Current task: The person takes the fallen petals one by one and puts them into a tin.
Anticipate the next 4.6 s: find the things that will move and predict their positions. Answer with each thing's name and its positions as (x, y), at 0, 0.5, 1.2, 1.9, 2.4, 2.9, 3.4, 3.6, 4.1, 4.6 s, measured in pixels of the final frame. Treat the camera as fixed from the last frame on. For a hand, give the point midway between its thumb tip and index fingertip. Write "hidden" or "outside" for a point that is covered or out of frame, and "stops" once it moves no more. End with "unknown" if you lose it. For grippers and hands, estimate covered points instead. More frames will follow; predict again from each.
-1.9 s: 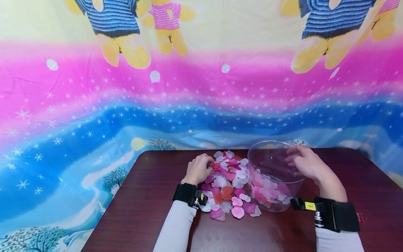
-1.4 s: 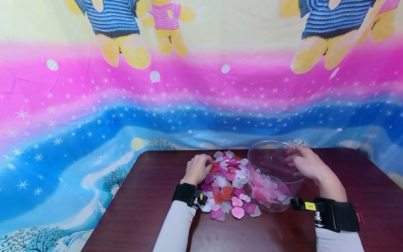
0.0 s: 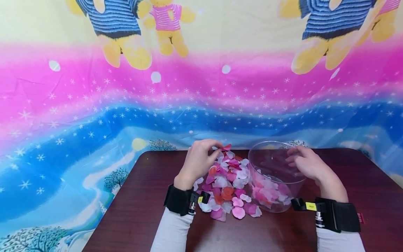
pinkish-red petal: (227, 148) (245, 154) (265, 167) hidden hidden hidden hidden hidden hidden hidden
left hand: (223, 149) (241, 156) (261, 167) (263, 167) (231, 149) (216, 159) (216, 170) stops

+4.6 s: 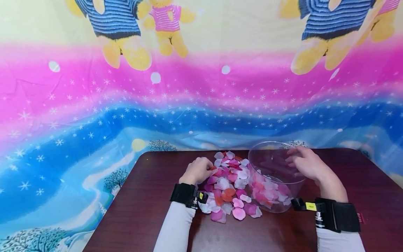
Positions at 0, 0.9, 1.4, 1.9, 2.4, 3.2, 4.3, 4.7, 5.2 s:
orange and white petal bunch: (215, 170) (219, 157) (236, 152) (258, 161) (263, 165) (256, 179) stops
left hand: (215, 172) (220, 161) (238, 152) (258, 162) (263, 167) (242, 152) (212, 166) (215, 170) (215, 173)

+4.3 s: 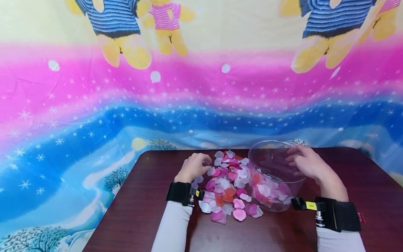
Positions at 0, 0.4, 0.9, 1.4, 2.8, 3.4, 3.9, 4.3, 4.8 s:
magenta and white petal bunch: hidden (212, 171) (213, 170) (211, 170) (262, 158) (266, 165) (260, 166) (271, 166) hidden
left hand: (212, 165) (215, 169) (215, 172) (214, 171) (261, 159) (265, 164) (264, 162) (263, 161) (229, 146)

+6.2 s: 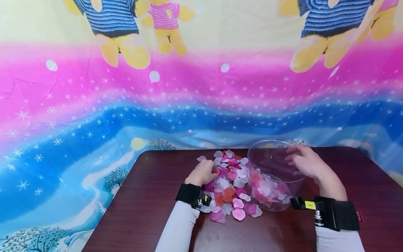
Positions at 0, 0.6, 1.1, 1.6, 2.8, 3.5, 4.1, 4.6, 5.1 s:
red and pink petal bunch: (215, 173) (217, 172) (213, 172) (211, 167) (262, 163) hidden hidden hidden hidden
left hand: (218, 175) (217, 177) (214, 175) (214, 169) (259, 165) (267, 165) (239, 151) (232, 162) (229, 175)

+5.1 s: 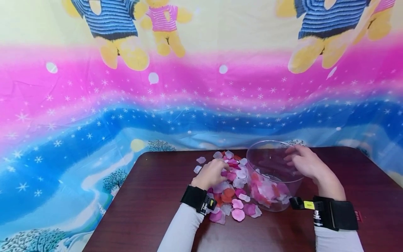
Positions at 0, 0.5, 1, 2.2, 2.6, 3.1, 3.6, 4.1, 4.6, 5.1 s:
purple and white petal bunch: (224, 174) (223, 174) (222, 170) (251, 154) (267, 163) (268, 170) hidden hidden hidden hidden
left hand: (229, 176) (224, 178) (223, 172) (249, 160) (262, 167) (265, 168) (264, 168) (233, 150) (227, 158) (234, 177)

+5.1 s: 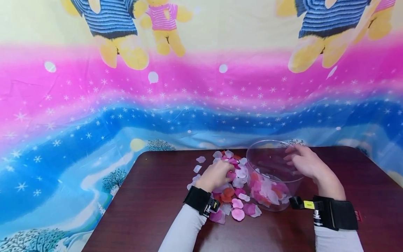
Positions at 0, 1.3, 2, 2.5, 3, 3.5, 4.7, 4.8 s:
bright pink petal: (231, 175) (227, 168) (236, 157) (263, 163) (264, 167) hidden hidden hidden
left hand: (234, 176) (227, 167) (237, 156) (260, 162) (263, 164) (263, 164) (227, 155) (231, 159)

